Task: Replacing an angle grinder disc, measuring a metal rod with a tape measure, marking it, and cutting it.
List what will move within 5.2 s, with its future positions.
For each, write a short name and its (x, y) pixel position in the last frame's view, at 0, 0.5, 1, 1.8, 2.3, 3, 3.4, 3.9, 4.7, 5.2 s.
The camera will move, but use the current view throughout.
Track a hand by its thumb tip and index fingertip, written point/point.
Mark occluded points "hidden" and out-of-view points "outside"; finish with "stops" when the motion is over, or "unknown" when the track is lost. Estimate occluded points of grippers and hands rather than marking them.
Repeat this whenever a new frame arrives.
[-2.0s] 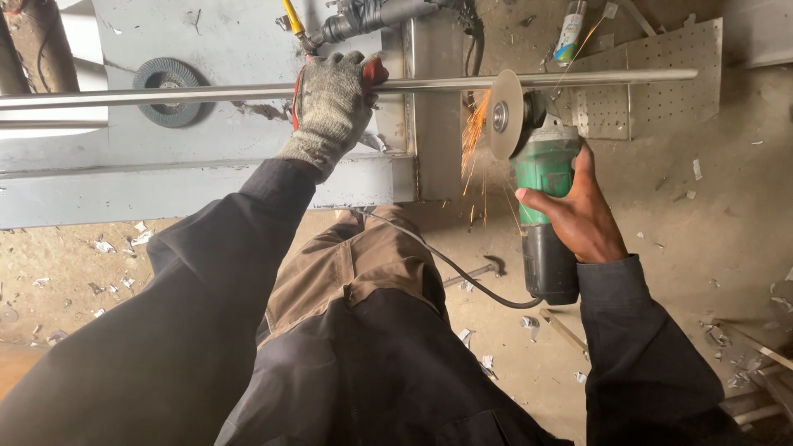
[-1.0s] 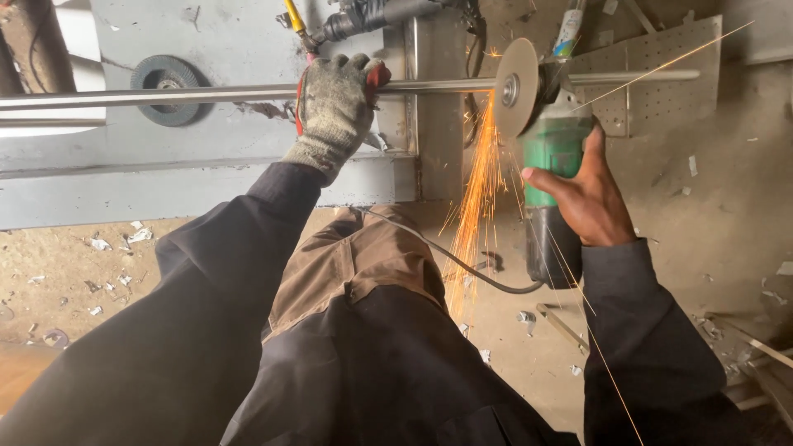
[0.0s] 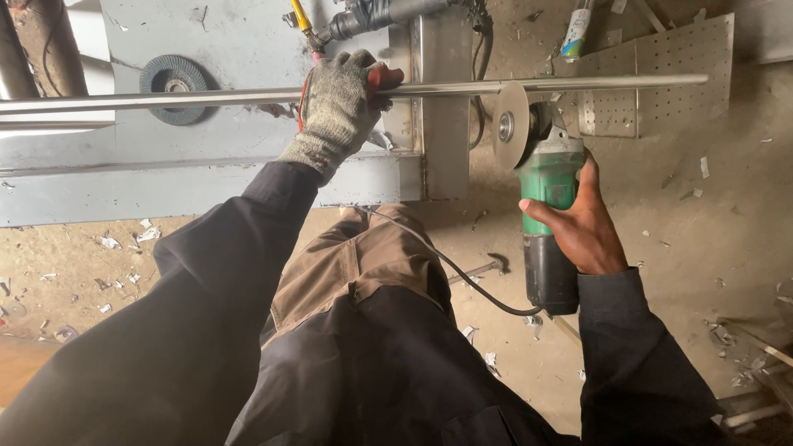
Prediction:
green angle grinder: (546, 196) (545, 193) (550, 180) (546, 186) (433, 78) (306, 76) (214, 81) (181, 137) (181, 151) (198, 147)
long shiny metal rod: (354, 93) (351, 94) (344, 94) (270, 89) (191, 59) stops
yellow tape measure: hidden hidden hidden hidden hidden hidden hidden outside outside (346, 31)
left hand: (384, 95)/(395, 85) (379, 100)/(395, 85) (377, 101)/(393, 88) (392, 91)/(407, 70) (446, 115)/(457, 105) (345, 109)/(322, 98) (243, 143)/(218, 99) (177, 212)/(149, 128) (166, 213)/(154, 124) (148, 189)/(188, 115)
right hand: (527, 198)/(572, 145) (526, 194)/(573, 143) (530, 185)/(590, 137) (531, 190)/(555, 156) (444, 85)/(478, 51) (314, 217)/(328, 152) outside outside outside unknown

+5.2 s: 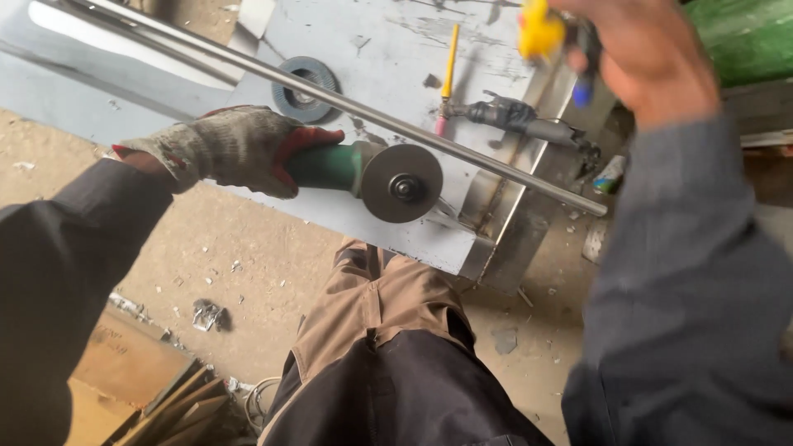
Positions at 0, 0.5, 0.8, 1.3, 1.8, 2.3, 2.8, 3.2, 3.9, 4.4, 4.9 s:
green angle grinder: (341, 168) (355, 149) (359, 142) (359, 135) (374, 146) stops
yellow tape measure: (493, 123) (587, 261) (596, 279) (583, 282) (560, 226) (569, 183) (552, 196) (424, 169) (284, 94) (243, 67) (245, 49)
blue marker pen: hidden (618, 288) (625, 310) (614, 318) (613, 307) (646, 277) (675, 294) (646, 237) (598, 234) (587, 207) (621, 177)
left hand: (286, 188)/(342, 136) (313, 156)/(374, 126) (317, 146)/(377, 116) (325, 146)/(380, 123) (480, 262)/(520, 174) (527, 194)/(582, 135) (571, 255)/(621, 192) (471, 212)/(473, 199) (311, 116)/(310, 120) (260, 71)/(261, 84) (270, 53)/(254, 69)

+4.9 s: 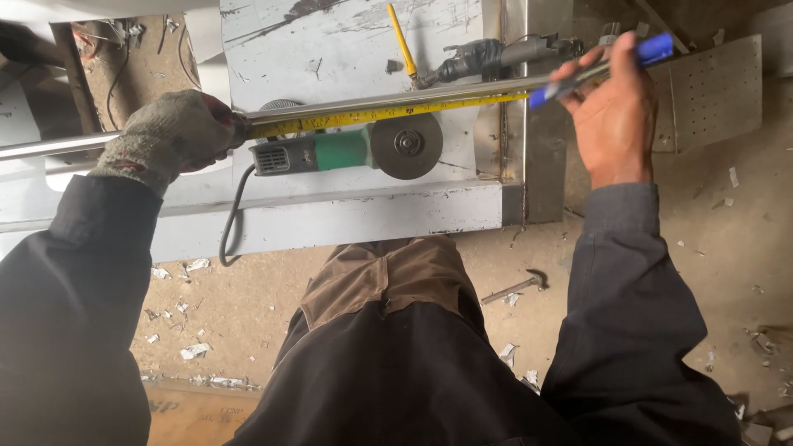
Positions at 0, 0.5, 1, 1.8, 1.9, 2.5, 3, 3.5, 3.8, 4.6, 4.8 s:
yellow tape measure: (223, 131) (199, 159) (332, 136) (348, 130) (368, 131) (389, 139) (333, 227) (152, 215) (129, 201) (126, 144) (132, 139)
blue marker pen: (600, 71) (506, 133) (395, 98) (482, 96) (473, 72) (470, 104) (499, 127) (497, 144) (480, 130) (558, 44) (539, 28)
left hand: (243, 123)/(237, 142) (258, 141)/(262, 158) (303, 92)/(376, 50) (325, 60)/(375, 44) (340, 83)/(392, 55) (369, 117)/(364, 88) (397, 197)/(385, 206) (214, 204)/(210, 218) (194, 181)/(191, 195) (161, 132)/(179, 139) (163, 128)/(172, 133)
right hand: (637, 46)/(597, 59) (509, 109)/(480, 98) (394, 100)/(410, 83) (479, 92)/(449, 119) (464, 79)/(450, 77) (459, 99)/(449, 88) (461, 102)/(492, 117) (482, 112)/(484, 113) (462, 99)/(468, 115) (529, 43)/(527, 14) (496, 31)/(495, 44)

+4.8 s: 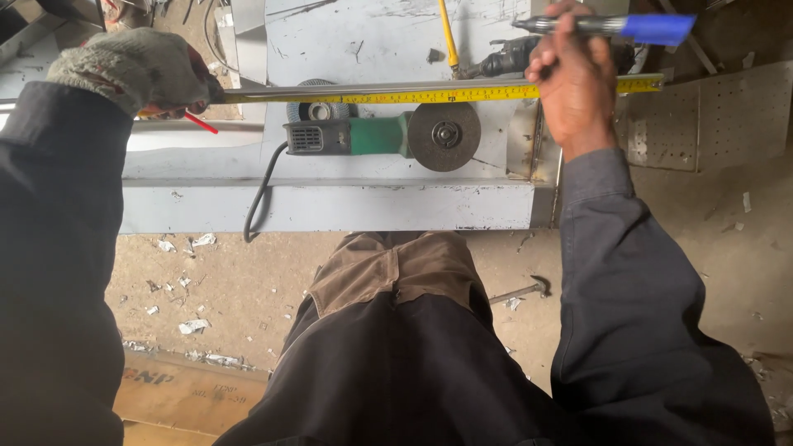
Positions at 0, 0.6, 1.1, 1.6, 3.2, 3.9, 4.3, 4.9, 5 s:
yellow tape measure: (167, 104) (164, 101) (166, 103) (136, 101) hidden hidden (361, 33) stops
blue marker pen: (605, 26) (518, 49) (518, 51) (522, 85) (491, 41) outside (488, 19) (484, 10) (471, 7)
left hand: (199, 96)/(207, 101) (196, 87)/(191, 102) (201, 84)/(193, 99) (113, 51)/(107, 76) outside outside outside (415, 25)/outside (402, 32)/(378, 5)
right hand: (560, 25)/(555, 39) (467, 62)/(469, 70) (466, 61)/(470, 67) (499, 59)/(491, 42) (468, 43)/(467, 36) outside outside (511, 21)/(516, 12) (520, 62)/(537, 41)

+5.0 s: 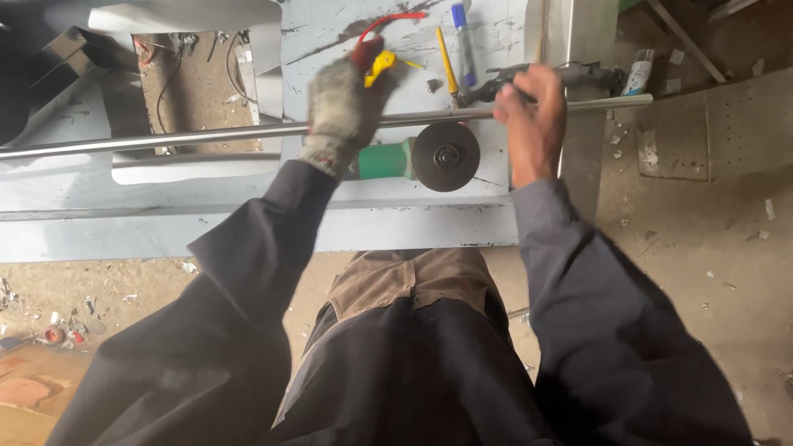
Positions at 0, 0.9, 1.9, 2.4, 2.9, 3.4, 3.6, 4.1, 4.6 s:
green angle grinder: (384, 161) (401, 206) (656, 209) (760, 240) (752, 245) (755, 236) (752, 235) (751, 234) (755, 242)
long shiny metal rod: (304, 128) (304, 128) (304, 128) (468, 146) (548, 138) (555, 143) (550, 143) stops
left hand: (402, 68)/(380, 45) (389, 242)/(387, 195) (444, 194)/(442, 136) (470, 148)/(465, 150) (534, 140)/(537, 144) (542, 131)/(542, 143) (540, 135)/(544, 138) (544, 130)/(541, 142) (570, 131)/(539, 146)
right hand: (511, 89)/(527, 70) (497, 225)/(495, 217) (685, 190)/(640, 178) (757, 224)/(732, 196) (732, 220)/(715, 204) (739, 209)/(722, 192) (733, 206)/(719, 190) (732, 206)/(721, 192) (743, 220)/(730, 197)

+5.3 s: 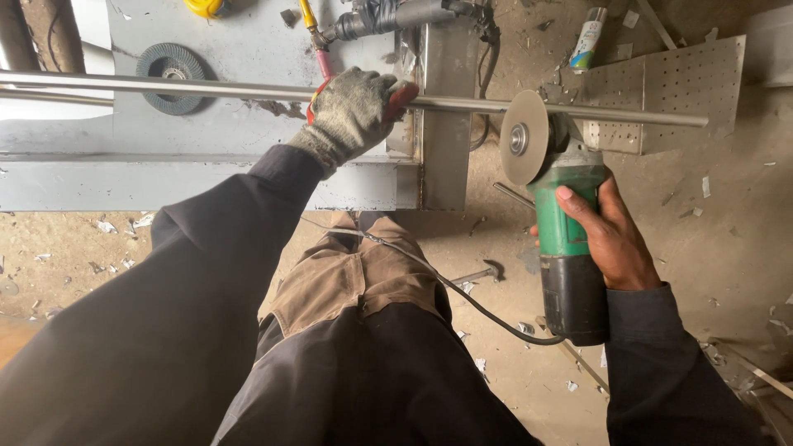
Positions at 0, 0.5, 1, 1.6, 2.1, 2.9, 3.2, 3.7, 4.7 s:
green angle grinder: (565, 217) (551, 226) (547, 224) (558, 212) (551, 219) (549, 215) (547, 215) (547, 207) (543, 233)
long shiny metal rod: (354, 98) (355, 102) (353, 102) (350, 101) (339, 99) (333, 101) (331, 101) (329, 103) (347, 105)
left hand: (413, 88)/(382, 112) (415, 93)/(382, 114) (412, 93)/(383, 113) (413, 93)/(388, 112) (414, 90)/(387, 112) (412, 92)/(388, 111) (413, 92)/(388, 110) (411, 92)/(389, 108) (404, 108)/(405, 106)
right hand: (561, 192)/(563, 168) (544, 199)/(548, 181) (543, 198)/(546, 178) (551, 182)/(560, 161) (544, 189)/(549, 173) (542, 187)/(551, 165) (542, 186)/(577, 169) (542, 181)/(550, 159) (537, 209)/(543, 194)

